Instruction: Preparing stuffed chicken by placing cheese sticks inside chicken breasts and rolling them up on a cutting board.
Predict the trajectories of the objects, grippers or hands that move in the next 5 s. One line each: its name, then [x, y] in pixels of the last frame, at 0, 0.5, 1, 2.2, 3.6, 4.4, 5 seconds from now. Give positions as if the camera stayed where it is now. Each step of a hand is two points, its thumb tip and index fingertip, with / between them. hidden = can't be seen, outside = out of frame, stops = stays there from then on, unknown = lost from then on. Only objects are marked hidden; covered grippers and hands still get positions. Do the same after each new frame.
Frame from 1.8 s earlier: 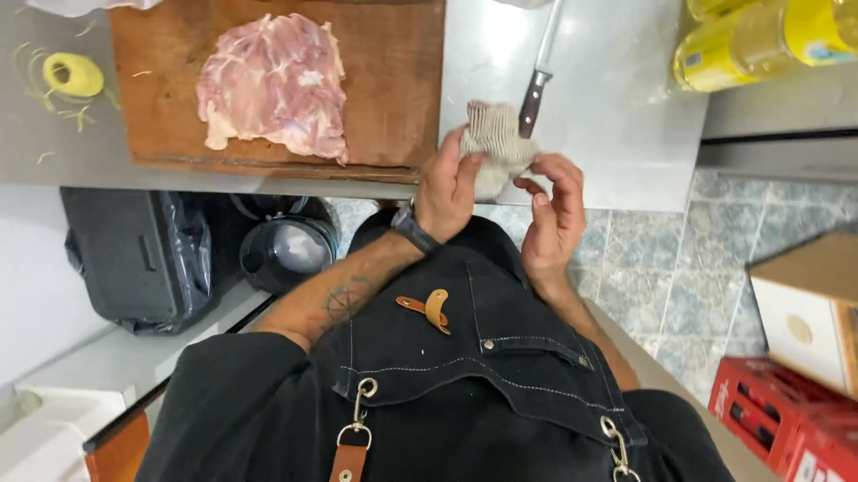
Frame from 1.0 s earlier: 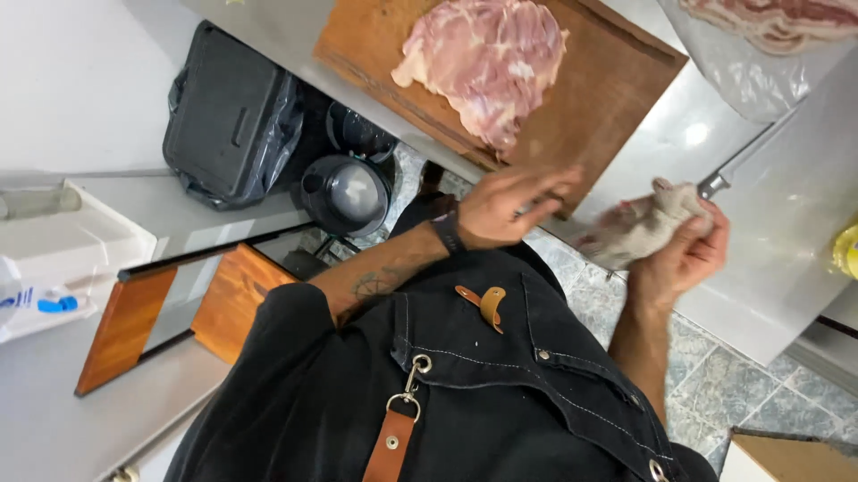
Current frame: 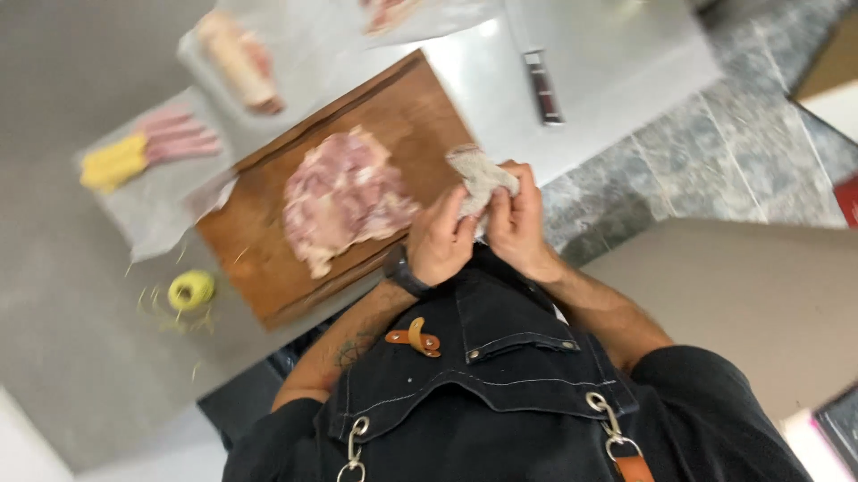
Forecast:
beige striped kitchen cloth: [480, 179] [521, 133] [584, 34] [593, 61] stops
dark-handled boning knife: [532, 51] [532, 51] [532, 51] [380, 198] [460, 179] [473, 192] [470, 189]
flattened raw chicken: [346, 199] [346, 199] [346, 199] [339, 189] [329, 208] [332, 210] [321, 216]
left hand: [478, 215]/[473, 182] [506, 154]/[496, 145] [424, 260]/[426, 245] [317, 227]/[310, 230] [398, 234]/[388, 206] [364, 225]/[363, 218] [384, 201]/[380, 194]
right hand: [504, 185]/[496, 183] [526, 127]/[530, 133] [565, 55]/[580, 34] [411, 221]/[405, 213] [478, 191]/[475, 182] [492, 203]/[490, 192] [492, 203]/[489, 194]

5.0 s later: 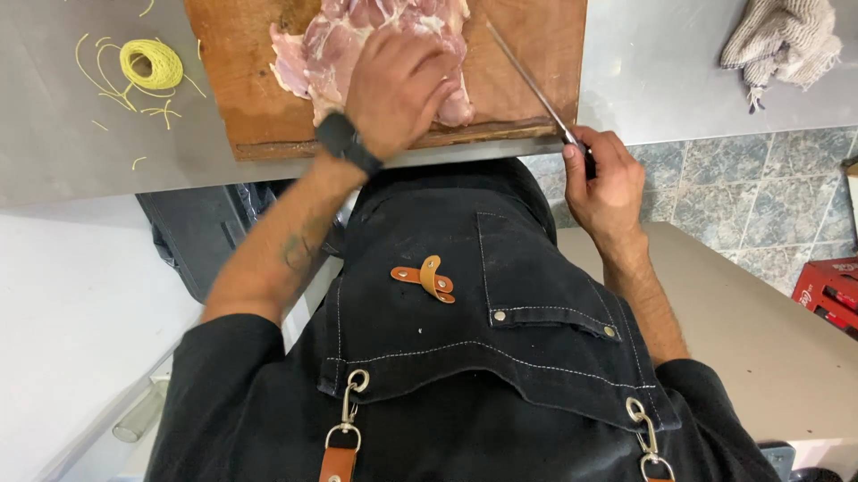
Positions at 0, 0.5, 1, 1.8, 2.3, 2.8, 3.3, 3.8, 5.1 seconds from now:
dark-handled boning knife: [550, 112] [573, 94] [553, 31] outside stops
flattened raw chicken: [369, 56] [382, 42] [409, 57] [327, 47] [307, 11] [297, 18] [298, 62] outside outside
left hand: [453, 77]/[453, 65] [457, 89]/[464, 44] outside [396, 49]/[365, 25] outside outside outside [361, 23]/outside outside
right hand: [571, 146]/[571, 132] [588, 138]/[595, 123] [554, 67]/[567, 40] [416, 40]/[415, 17] outside outside outside outside [453, 103]/[467, 72]

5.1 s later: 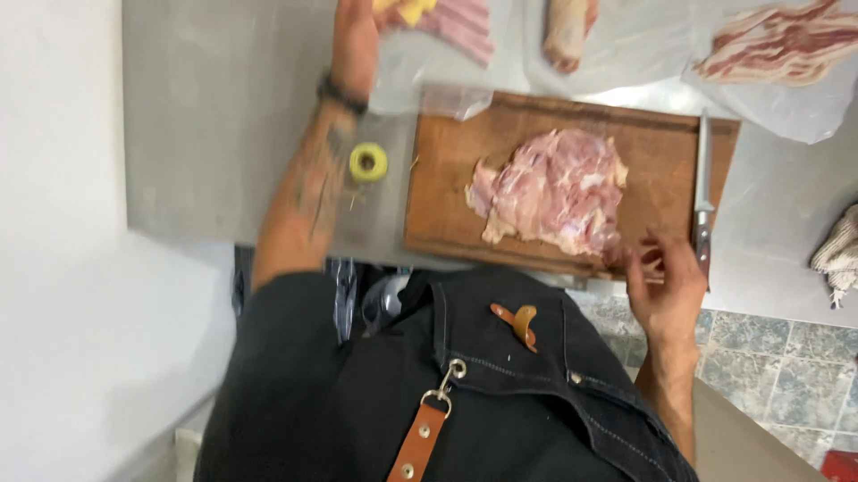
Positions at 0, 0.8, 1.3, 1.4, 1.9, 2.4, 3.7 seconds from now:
beige striped kitchen cloth: [839, 257] [839, 257] [839, 257] [839, 257] hidden hidden outside
left hand: [358, 9]/outside [481, 320]/[535, 196] [459, 206]/[469, 114] [477, 199]/[465, 130] [420, 103]/[410, 102] [429, 109]/[409, 118] [442, 261]/[497, 205]
right hand: [625, 251]/[640, 232] [533, 209]/[536, 213] [574, 191]/[567, 192] [554, 181]/[551, 185] [554, 252]/[552, 269] [540, 128]/[528, 137] [838, 242]/outside

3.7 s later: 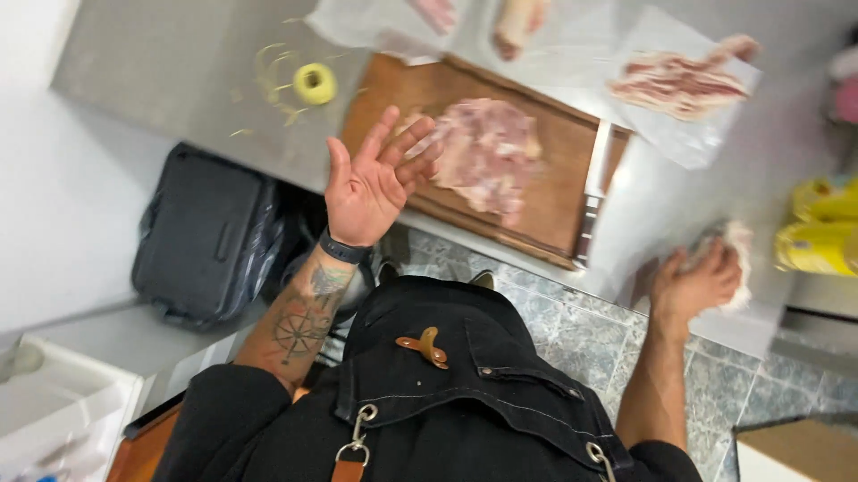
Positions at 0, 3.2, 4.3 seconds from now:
dark-handled boning knife: [593, 194] [603, 90] [701, 175]
left hand: [332, 145]/[396, 114] outside [588, 175]/[593, 170]
right hand: [680, 250]/[716, 239] [600, 245]/[622, 232] [588, 252]/[604, 218]

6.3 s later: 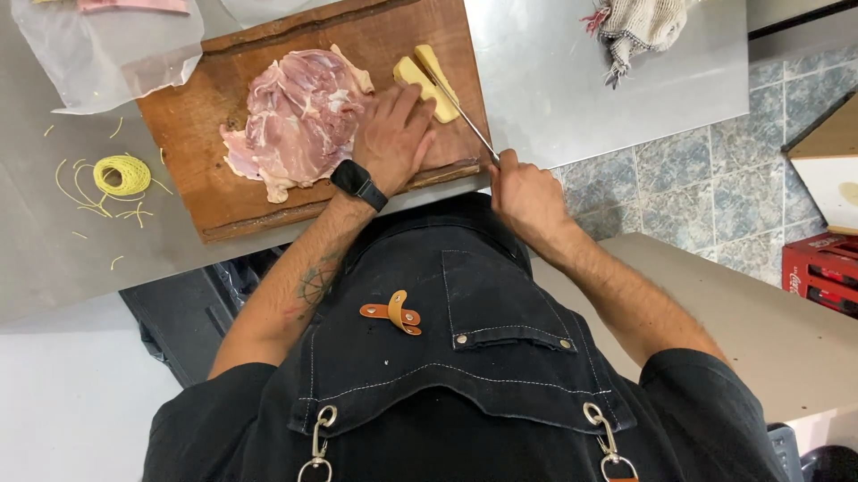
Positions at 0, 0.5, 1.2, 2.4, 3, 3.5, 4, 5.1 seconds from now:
dark-handled boning knife: [469, 123] [458, 123] [453, 127] [486, 154] [484, 118] [473, 99] [471, 105] [538, 115]
yellow cheese piece: [428, 84] [425, 88] [429, 89] [437, 87] [445, 76] [448, 69] [444, 70] [449, 86]
left hand: [432, 134]/[431, 102] [422, 118]/[416, 103] [431, 125]/[410, 74] [461, 155]/[447, 116] [422, 83]/[426, 69] [438, 74]/[436, 63] [443, 88]/[428, 59] [438, 95]/[443, 71]
right hand: [492, 171]/[506, 172] [479, 162]/[493, 163] [485, 156]/[492, 156] [510, 197]/[527, 199] [495, 144]/[498, 155] [487, 131]/[501, 135] [483, 131]/[500, 135] [554, 147]/[554, 139]

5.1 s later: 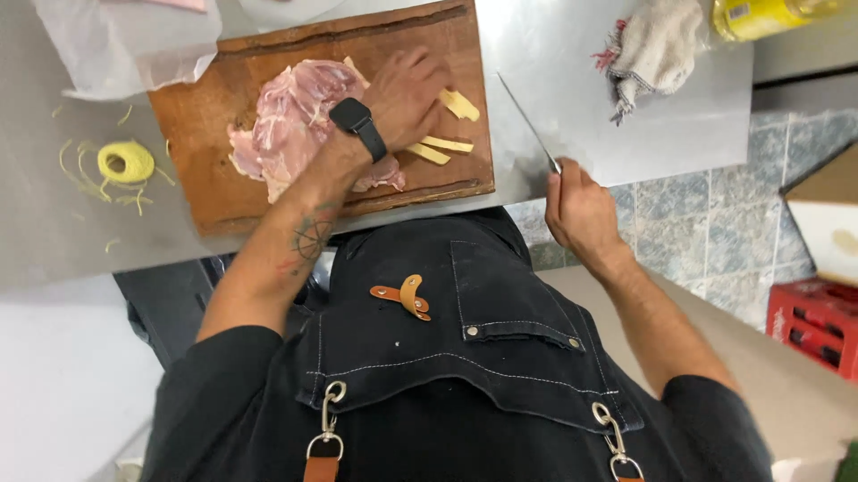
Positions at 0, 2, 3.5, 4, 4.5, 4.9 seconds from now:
dark-handled boning knife: [540, 143] [545, 78] stops
yellow cheese piece: [456, 106] [411, 79] stops
pink ham strips: outside outside hidden hidden hidden [316, 162]
left hand: [444, 114]/[451, 91] outside unknown
right hand: [552, 176]/[554, 167] [526, 117]/[540, 102] [525, 111]/[536, 96] [531, 113]/[544, 97] [432, 121]/[445, 79] [349, 179]/[335, 157]

